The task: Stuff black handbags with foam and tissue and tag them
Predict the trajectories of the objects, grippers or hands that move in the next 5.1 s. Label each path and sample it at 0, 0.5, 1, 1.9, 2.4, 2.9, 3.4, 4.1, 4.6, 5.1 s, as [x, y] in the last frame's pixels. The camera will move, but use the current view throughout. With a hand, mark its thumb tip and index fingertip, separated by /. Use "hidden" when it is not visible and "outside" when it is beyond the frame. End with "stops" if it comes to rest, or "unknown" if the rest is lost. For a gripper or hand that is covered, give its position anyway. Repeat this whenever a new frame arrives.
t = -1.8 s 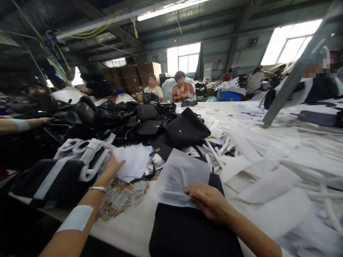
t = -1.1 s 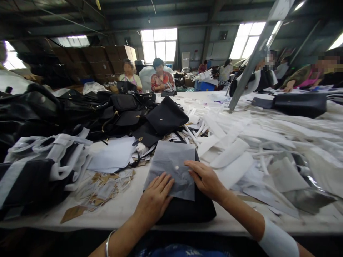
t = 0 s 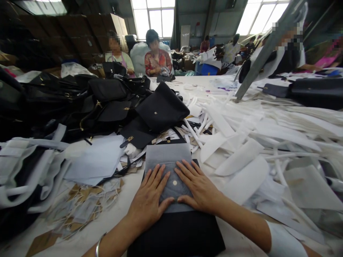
translucent tissue sheet: [169, 177] [169, 167] stops
curved white foam stick: hidden hidden hidden [202, 125] [200, 126] [191, 119] [187, 167] [171, 172] [175, 150] [166, 157]
straight white foam stick: [193, 133] [193, 133] [193, 133] [193, 133] [193, 133] [181, 130] [174, 132] stops
left hand: [171, 197]/[170, 173] [171, 192]/[170, 170] [172, 183]/[171, 163] [171, 182]/[171, 165] unknown
right hand: [178, 200]/[175, 170] [179, 201]/[174, 170] [178, 194]/[176, 163] [198, 130]/[201, 131] [198, 130]/[198, 129] [194, 121]/[192, 117] [192, 171]/[180, 157] [177, 174]/[171, 169] [188, 157]/[177, 150] [170, 158]/[167, 156]

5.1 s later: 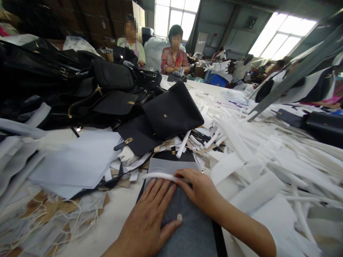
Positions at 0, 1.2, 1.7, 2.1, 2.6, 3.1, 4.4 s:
black flap handbag with gold buckle: [180, 223] [180, 223] [180, 223] [180, 223] [180, 223] [180, 213] [180, 215]
translucent tissue sheet: [180, 208] [180, 208] [180, 208] [180, 208] [180, 208] [180, 208] [185, 215]
curved white foam stick: [171, 177] [180, 172] [167, 179] [170, 182] [173, 182] [174, 182] [175, 182]
straight white foam stick: [183, 144] [183, 144] [183, 144] [183, 144] [195, 140] [200, 142] [200, 142]
left hand: [177, 220]/[177, 187] [171, 219]/[176, 194] [168, 217]/[174, 194] [168, 215]/[175, 195] [166, 214]/[174, 194] [166, 214]/[174, 194] [170, 217]/[175, 195]
right hand: [177, 180]/[174, 177] [190, 179]/[182, 171] [177, 184]/[172, 183] [184, 167]/[178, 164] [199, 145]/[196, 138] [194, 168]/[187, 165] [195, 189]/[185, 177]

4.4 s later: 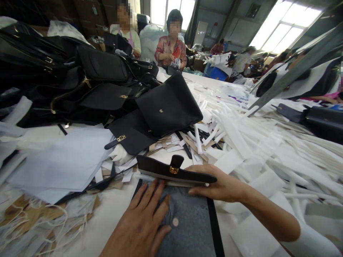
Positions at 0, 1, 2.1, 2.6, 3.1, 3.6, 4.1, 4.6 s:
black flap handbag with gold buckle: [177, 218] [177, 229] outside hidden hidden hidden hidden hidden
translucent tissue sheet: [181, 220] [192, 247] stops
left hand: [165, 222]/[171, 198] [166, 226]/[172, 210] outside/[182, 233] outside/[177, 235] outside/[178, 238] outside/[178, 241] outside/[182, 243] outside/[176, 245]

